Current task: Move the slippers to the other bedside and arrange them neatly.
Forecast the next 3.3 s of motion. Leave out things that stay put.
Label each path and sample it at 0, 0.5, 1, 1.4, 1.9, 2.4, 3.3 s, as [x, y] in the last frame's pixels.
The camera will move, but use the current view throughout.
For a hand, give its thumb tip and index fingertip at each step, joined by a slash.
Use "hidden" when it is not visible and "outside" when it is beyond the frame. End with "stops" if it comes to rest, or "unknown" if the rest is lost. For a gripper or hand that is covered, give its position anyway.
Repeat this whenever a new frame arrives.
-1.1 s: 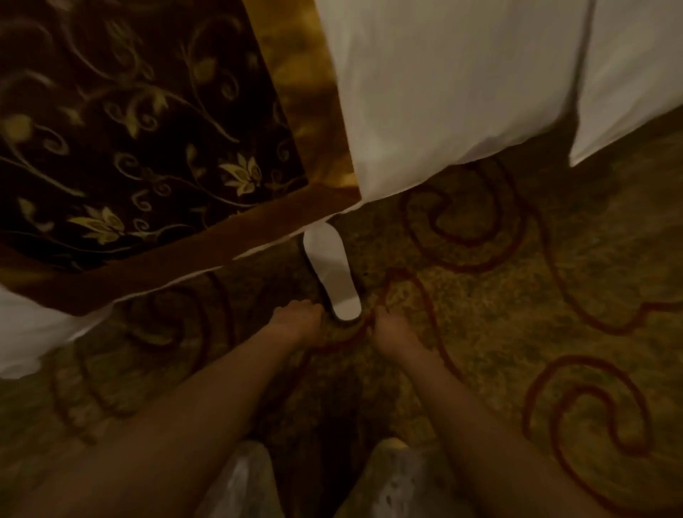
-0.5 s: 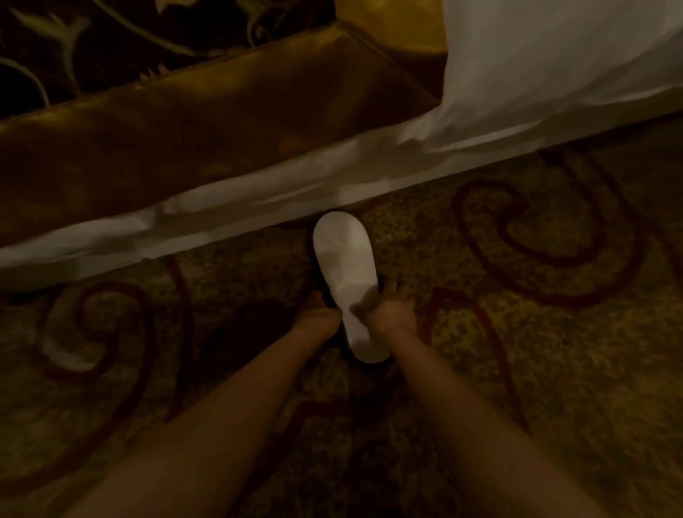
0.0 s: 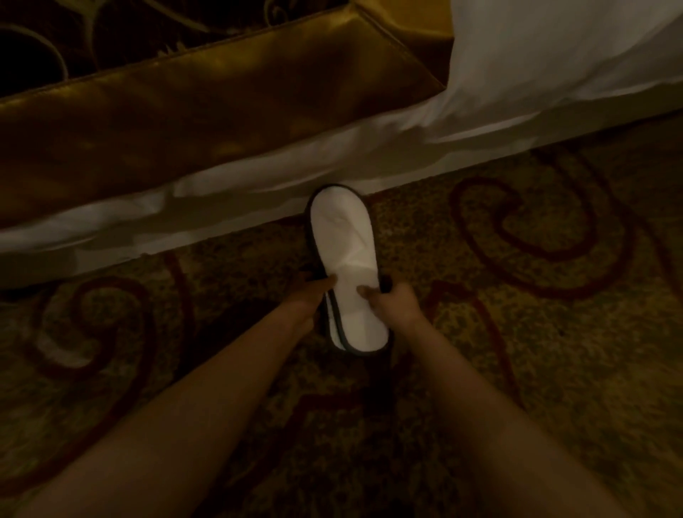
white slipper with dark trim: [349, 268] [426, 266] [435, 253] [427, 259] [427, 259] [416, 254] [418, 262]
white slipper with dark trim: [332, 323] [327, 282] [313, 261] [336, 311] [332, 310] [331, 299] [324, 297]
left hand: [338, 272]/[324, 275] [315, 288]/[301, 276] [288, 289]/[292, 270] [276, 308]/[306, 288] [326, 317]/[317, 283] [387, 375]/[371, 308] [376, 371]/[359, 306]
right hand: [357, 284]/[373, 273] [430, 277]/[432, 278] [422, 248]/[412, 244] [345, 291]/[336, 300] [348, 295]/[361, 275] [421, 297]/[448, 246] [400, 303]/[451, 266]

